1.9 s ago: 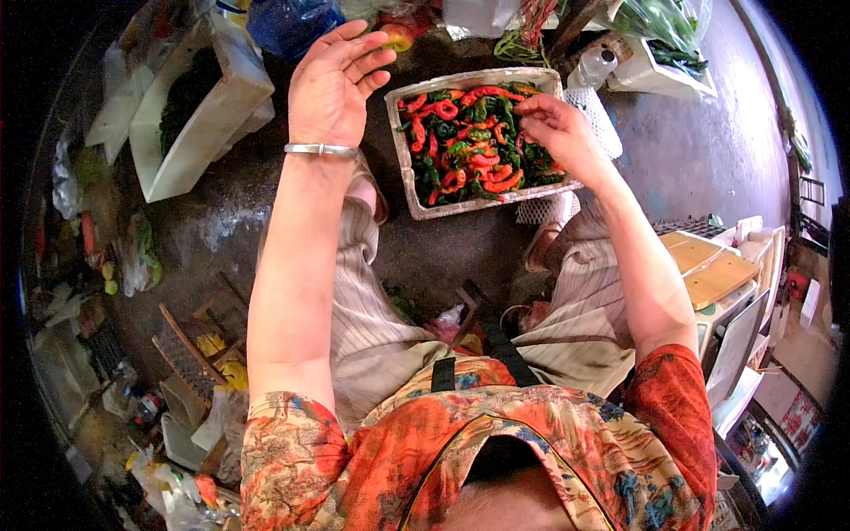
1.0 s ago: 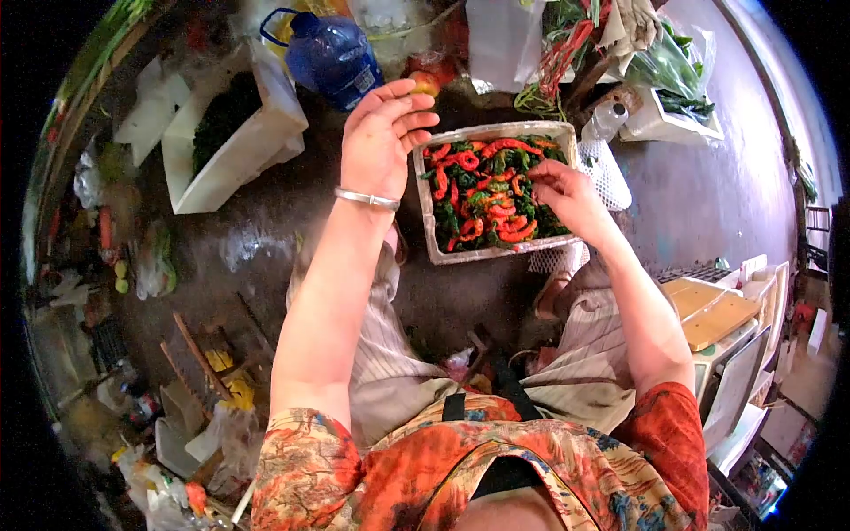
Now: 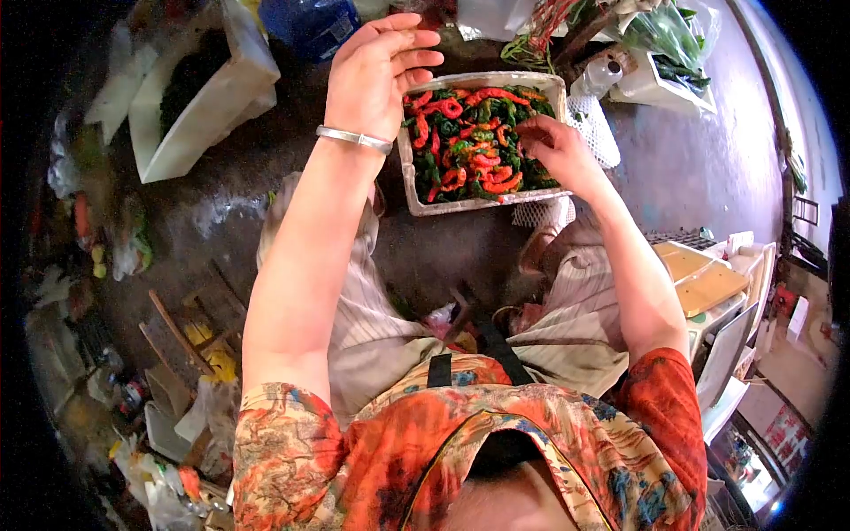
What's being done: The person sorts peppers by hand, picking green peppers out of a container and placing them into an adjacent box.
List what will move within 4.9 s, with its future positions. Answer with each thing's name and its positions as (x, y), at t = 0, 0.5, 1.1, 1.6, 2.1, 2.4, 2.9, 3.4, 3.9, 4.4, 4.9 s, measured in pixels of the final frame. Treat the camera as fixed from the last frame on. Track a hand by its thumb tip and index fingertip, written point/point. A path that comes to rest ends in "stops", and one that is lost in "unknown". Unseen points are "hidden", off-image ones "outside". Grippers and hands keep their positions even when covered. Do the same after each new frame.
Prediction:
green pepper with a red tip: hidden hidden hidden (486, 123) (432, 61) (401, 39) (368, 54) (348, 61) (355, 61) (347, 65) (341, 68)
handful of green peppers: hidden hidden hidden hidden hidden hidden hidden hidden hidden (455, 122) (479, 140)
left hand: (404, 34)/(415, 21) (394, 36)/(408, 24) (398, 38)/(411, 26) (476, 119)/(484, 83) (464, 47)/(465, 50) (448, 39)/(427, 55) (410, 46)/(414, 52) (393, 49)/(396, 59) (399, 53)/(404, 61) (390, 56)/(399, 61) (383, 56)/(394, 63)
right hand: (533, 143)/(526, 129) (500, 210)/(492, 196) (487, 191)/(487, 183) (502, 128)/(488, 120) (500, 135)/(491, 125) (497, 176)/(491, 167) (464, 157)/(463, 121) (531, 124)/(540, 99) (488, 129)/(490, 124) (447, 131)/(464, 117) (488, 124)/(480, 124)

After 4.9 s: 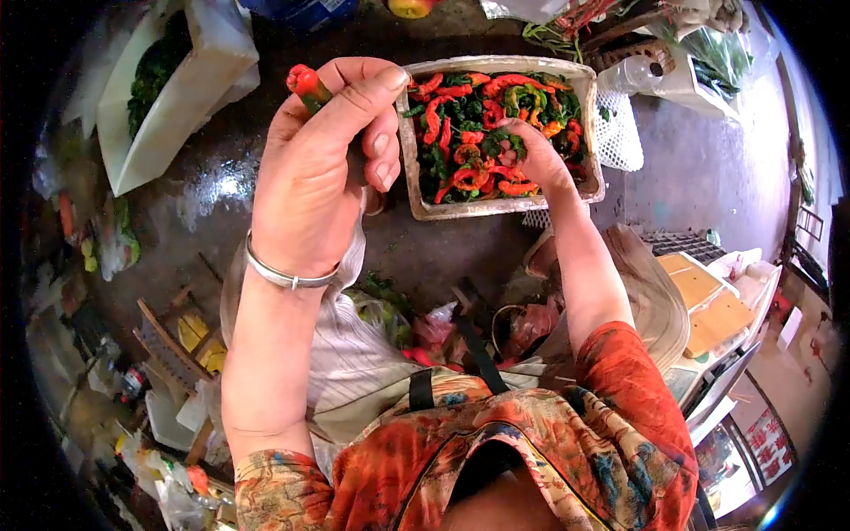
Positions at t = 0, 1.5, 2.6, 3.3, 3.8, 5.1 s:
green pepper with a red tip: (315, 94) (292, 95) (213, 113) (245, 106) (332, 84) (587, 158)
handful of green peppers: (498, 142) (513, 143) (546, 135) (536, 116) (525, 128) (630, 136)
left hand: (385, 72)/(404, 79) (378, 76)/(395, 80) (284, 73)/(306, 72) (322, 73)/(338, 72) (410, 67)/(420, 68) (658, 211)/(640, 88)
right hand: (511, 124)/(500, 122) (505, 148)/(516, 128) (539, 146)/(538, 125) (535, 129)/(536, 97) (517, 121)/(506, 97) (690, 160)/(654, 97)

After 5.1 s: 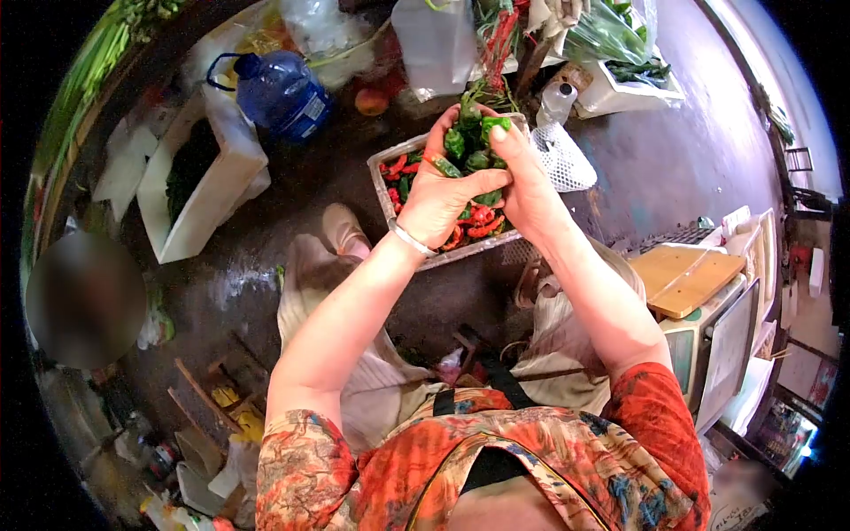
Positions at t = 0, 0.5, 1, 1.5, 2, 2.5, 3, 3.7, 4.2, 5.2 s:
wooden folding stool: (219, 392) (219, 392) (219, 392) (219, 392) (219, 392) (219, 392) (213, 398) (216, 370) (265, 342) hidden
green pepper with a red tip: (445, 166) (392, 152) hidden hidden hidden hidden hidden hidden hidden hidden
handful of green peppers: (474, 142) (438, 149) (188, 141) (173, 178) hidden hidden hidden hidden hidden hidden
left hand: (505, 176)/(470, 110) (455, 137)/(441, 113) (167, 130)/(175, 119) (252, 263)/(251, 252) (382, 380)/(379, 372) (262, 387)/(243, 383) (224, 404)/(207, 400) (234, 389)/(219, 376) (287, 364)/(268, 337) (293, 287)/(310, 275)
right hand: (495, 132)/(478, 110) (540, 105)/(454, 107) (490, 125)/(467, 129) (479, 146)/(460, 139) (489, 164)/(472, 155) (539, 175)/(527, 167) (599, 200)/(592, 186) (592, 204)/(581, 187) (601, 208)/(589, 191) (533, 217)/(527, 200)

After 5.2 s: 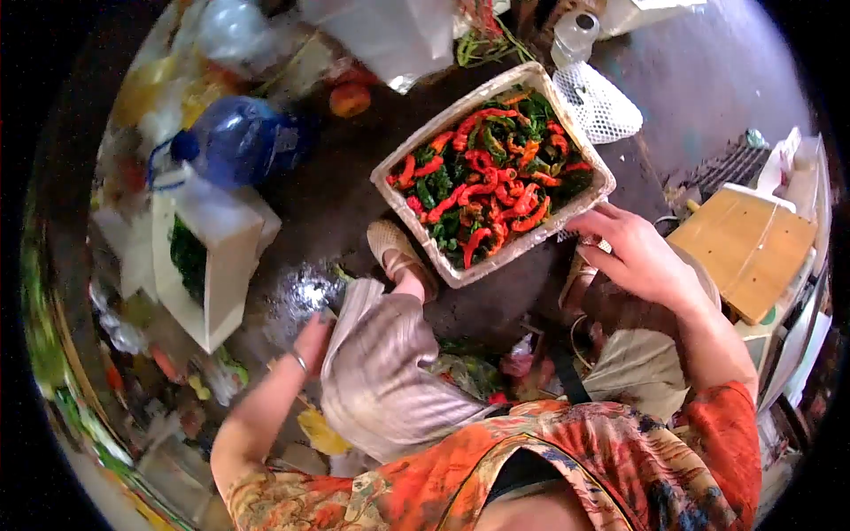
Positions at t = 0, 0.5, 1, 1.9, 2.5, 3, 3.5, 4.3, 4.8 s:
foam container of red and green peppers: (491, 174) (491, 174) (491, 174) (491, 174) (495, 182) (520, 193) stops
wooden folding stool: hidden hidden (401, 359) (375, 332) stops
left hand: (339, 350)/(352, 329) (361, 335)/(366, 319) (298, 288)/(303, 280) (346, 234)/(367, 210) (350, 214)/(370, 193) (415, 294)/(444, 269) (441, 172)/(468, 157) (446, 212)/(469, 200) (457, 214)/(478, 203)
right hand: (591, 252)/(580, 226) (565, 302)/(557, 270) (449, 313)/(453, 296) (459, 311)/(464, 295) (417, 339)/(428, 323) (425, 330)/(427, 318) (530, 251)/(545, 213) (529, 210)/(582, 220) (527, 167)/(565, 156)

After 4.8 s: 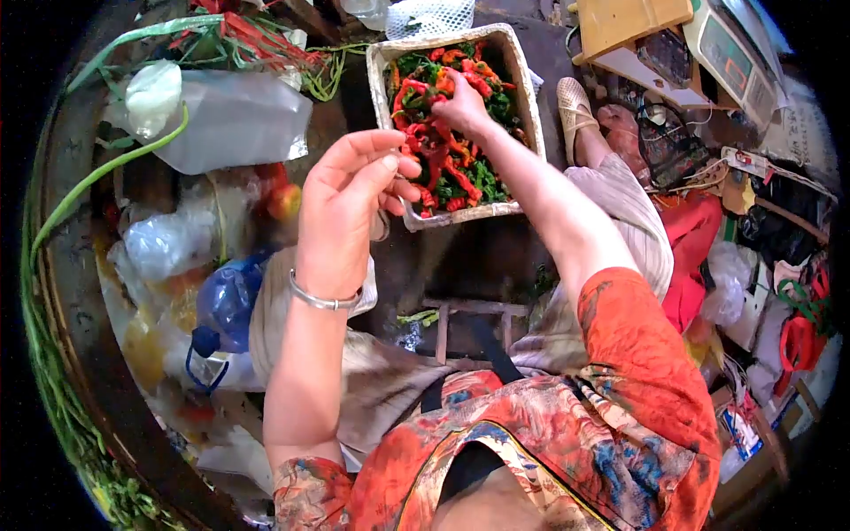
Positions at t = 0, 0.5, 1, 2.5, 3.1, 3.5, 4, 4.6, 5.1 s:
second handful of green peppers: hidden hidden (468, 153) (456, 179) (455, 177) (511, 144) (479, 162) (460, 163) (455, 164)
small bunch of red peppers: hidden hidden hidden hidden hidden (499, 115) (518, 106) (508, 118) (510, 114)
left hand: (393, 159)/(402, 140) (386, 163)/(396, 143) (378, 168)/(392, 146) (389, 171)/(403, 149) (389, 167)/(401, 147) (413, 158)/(390, 126) (448, 146)/(426, 104) (468, 159)/(432, 119) (462, 165)/(436, 123)
right hand: (436, 105)/(451, 70) (492, 167)/(492, 163) (461, 170)/(469, 153) (456, 196)/(464, 165) (470, 190)/(472, 181) (502, 160)/(496, 147) (507, 134)/(484, 127) (501, 134)/(461, 129) (484, 152)/(476, 145)

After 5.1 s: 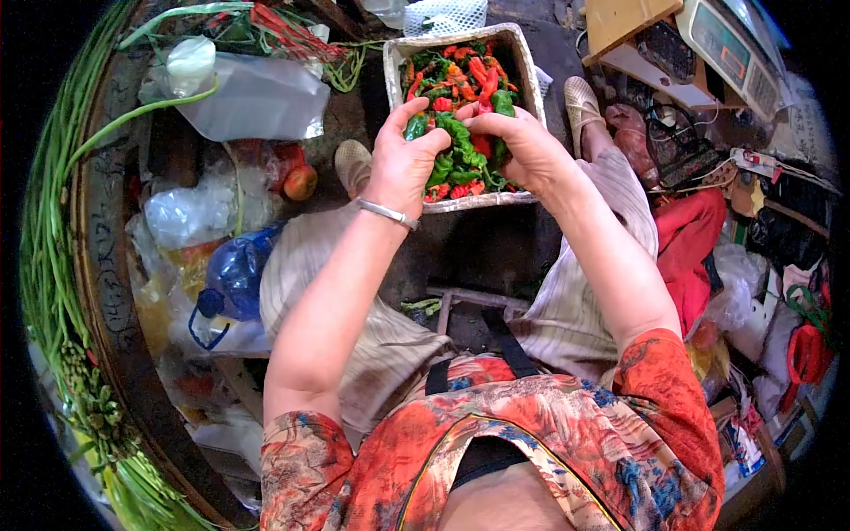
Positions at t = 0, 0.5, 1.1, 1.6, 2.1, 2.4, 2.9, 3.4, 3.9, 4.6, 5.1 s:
white foam box of green peppers: hidden hidden hidden hidden hidden (288, 384) (288, 384) (288, 384) (296, 376) (293, 401) (308, 420)
second handful of green peppers: (458, 149) (417, 132) (447, 145) (453, 144) (438, 133) (338, 213) (250, 416) (277, 403) stops
small bunch of red peppers: (485, 80) (489, 82) (484, 88) (465, 86) (457, 103) hidden hidden hidden hidden hidden hidden
left hand: (450, 132)/(431, 100) (418, 116)/(411, 82) (467, 145)/(453, 115) (481, 145)/(466, 122) (427, 109)/(442, 89) (258, 258)/(275, 227) (239, 419)/(230, 406) (313, 437)/(309, 444) (336, 424)/(332, 424) (340, 442)/(331, 439) (349, 476)/(336, 464)
right hand: (470, 120)/(463, 115) (478, 117)/(464, 113) (465, 121)/(457, 110) (461, 117)/(457, 88) (496, 77)/(505, 68) (499, 104)/(489, 97) (496, 134)/(488, 124) (514, 132)/(506, 124) (519, 156)/(511, 147) (506, 167)/(496, 155) (497, 171)/(489, 161)

